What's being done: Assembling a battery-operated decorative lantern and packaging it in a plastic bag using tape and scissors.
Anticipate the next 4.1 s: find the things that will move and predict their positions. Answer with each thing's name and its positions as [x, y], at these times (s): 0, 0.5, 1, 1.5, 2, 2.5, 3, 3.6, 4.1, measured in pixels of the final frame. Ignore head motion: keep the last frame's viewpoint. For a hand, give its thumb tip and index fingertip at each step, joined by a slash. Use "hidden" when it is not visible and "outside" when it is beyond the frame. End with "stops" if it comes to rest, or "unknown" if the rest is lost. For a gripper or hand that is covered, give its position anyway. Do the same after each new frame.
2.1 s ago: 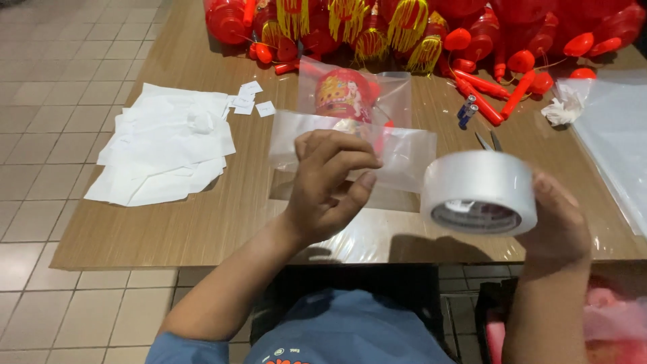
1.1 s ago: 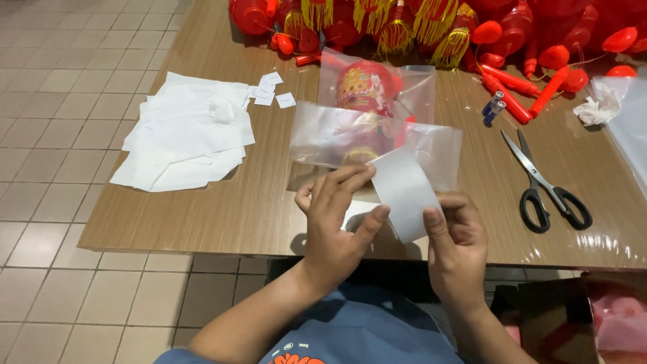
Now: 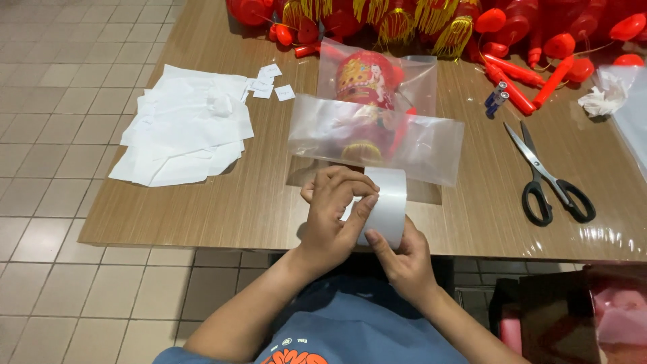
roll of clear tape: [381, 206] [377, 210] [382, 202] [379, 212] [370, 209] [368, 204] stops
black-handled scissors: [546, 179] [546, 179] [546, 179] [546, 179] [546, 179] [546, 179] [542, 174] [548, 189] [528, 204]
left hand: [372, 197]/[375, 202] [370, 200]/[373, 204] [384, 200]/[385, 201] [367, 186]/[379, 187] [363, 193]/[364, 174] [373, 196]/[361, 162] [369, 194]/[365, 158] [366, 192]/[362, 154] [367, 193]/[362, 154]
right hand: [372, 233]/[371, 216] [374, 228]/[366, 216] [384, 206]/[376, 210] [389, 188]/[396, 151] [391, 176]/[388, 174] [436, 183]/[448, 144] [531, 199]/[542, 189] [563, 214]/[570, 201] [530, 247]/[556, 204]

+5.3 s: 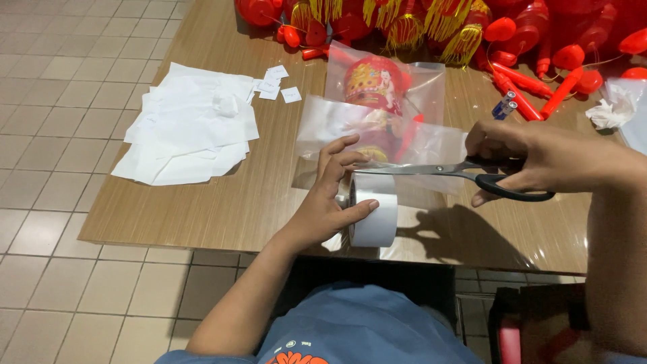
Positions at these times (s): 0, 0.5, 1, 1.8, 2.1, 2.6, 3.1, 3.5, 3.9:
black-handled scissors: [463, 172] [465, 174] [469, 175] [501, 131] [491, 180] [455, 186] [455, 182] stops
left hand: [374, 203]/[369, 163] [372, 202]/[353, 145] [374, 204]/[335, 145] [360, 185]/[329, 147] [342, 179]/[327, 141] [334, 173]/[328, 140] stops
right hand: [481, 204]/[474, 166] [483, 202]/[479, 169] [482, 206]/[482, 172] [502, 183]/[507, 125] [508, 224]/[499, 172] [471, 227]/[462, 182] [476, 221]/[459, 167] [476, 217]/[471, 180] [486, 204]/[475, 181]

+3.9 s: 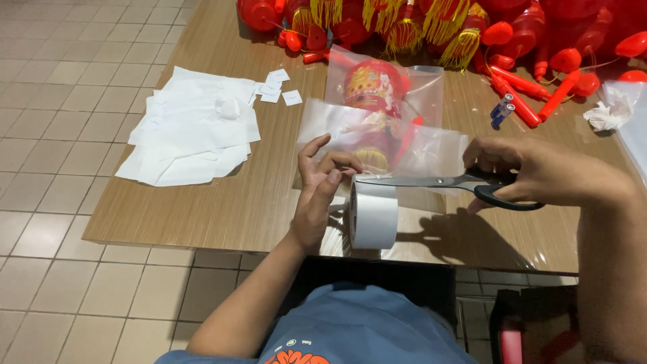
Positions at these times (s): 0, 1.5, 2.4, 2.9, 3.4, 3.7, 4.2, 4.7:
roll of clear tape: [374, 211] [376, 213] [382, 217] [560, 164] [574, 162] [578, 157] stops
black-handled scissors: [457, 182] [530, 192] stops
left hand: [336, 173]/[330, 139] [376, 217]/[318, 157] [385, 229]/[323, 185] [350, 210]/[315, 171] [314, 189]/[310, 145] [316, 196]/[332, 152] [315, 195]/[336, 155] [371, 172]/[349, 108]
right hand: [483, 204]/[473, 182] [531, 212]/[547, 201] [393, 249]/[389, 238] [559, 184]/[570, 174] [547, 165]/[562, 158] [472, 162]/[467, 146] [399, 155]/[405, 152] [461, 93]/[474, 83]

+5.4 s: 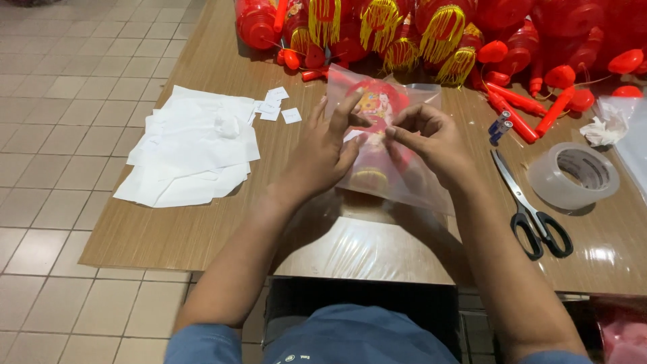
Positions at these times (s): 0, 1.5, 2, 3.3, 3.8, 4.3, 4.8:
small white paper label: [291, 115] [291, 115] [291, 115] [291, 115] [294, 115] [302, 110] [344, 86]
left hand: [362, 140]/[363, 91] [390, 116]/[384, 66] [393, 116]/[385, 65] [292, 120]/[275, 82] [293, 122]/[278, 77] [299, 112]/[296, 80] [338, 98]/[298, 17]
right hand: [383, 132]/[390, 122] [385, 129]/[392, 131] [388, 122]/[416, 106] [443, 176]/[455, 171] [449, 179]/[460, 172] [448, 181]/[461, 174] [436, 143]/[449, 134]

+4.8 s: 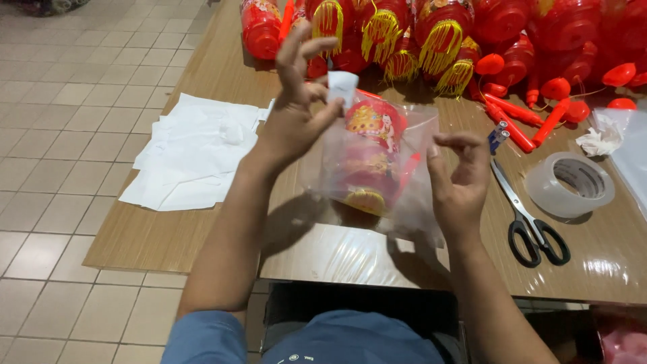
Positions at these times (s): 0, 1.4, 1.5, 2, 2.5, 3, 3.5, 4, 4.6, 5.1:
small white paper label: [342, 89] [378, 146] [375, 149] [403, 129] [405, 127] [426, 126] [385, 150] [385, 149] [384, 153] [386, 154]
strip of clear tape: hidden [368, 73] [369, 75] hidden hidden hidden hidden hidden [394, 114] [402, 117]
left hand: [339, 105]/[302, 28] [366, 138]/[347, 75] [366, 140]/[352, 79] [367, 141]/[362, 98] [361, 166]/[357, 102] [343, 158]/[343, 95] [345, 160]/[342, 96] [372, 168]/[386, 123] [372, 168]/[381, 116] [374, 168]/[386, 112]
right hand: [433, 148]/[445, 140] [387, 134]/[384, 120] [379, 144]/[376, 132] [414, 128]/[423, 126] [408, 138]/[422, 111] [425, 137]/[422, 133] [388, 155]/[395, 169] [386, 158]/[399, 168] [401, 121]/[408, 109] [412, 122]/[417, 121]

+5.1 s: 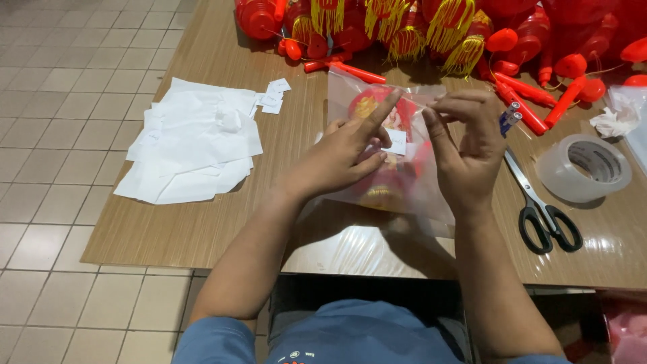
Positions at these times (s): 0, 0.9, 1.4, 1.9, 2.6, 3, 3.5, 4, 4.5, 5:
strip of clear tape: [414, 101] hidden hidden hidden hidden [389, 133] [388, 137] hidden hidden hidden
left hand: [382, 157]/[396, 96] [381, 149]/[398, 113] [371, 146]/[380, 147] [371, 145]/[379, 148] [368, 147]/[382, 144] [368, 148]/[381, 145] [367, 149]/[381, 145] [366, 149]/[381, 146] [365, 150]/[380, 147] [365, 149]/[377, 150]
right hand: [426, 108]/[431, 106] [403, 148]/[425, 105] [402, 150]/[418, 111] [404, 141]/[408, 126] [382, 147]/[388, 130] [383, 145]/[385, 128] [382, 151]/[386, 130] [384, 157]/[390, 133] [391, 136]/[394, 129] [389, 131]/[399, 114]

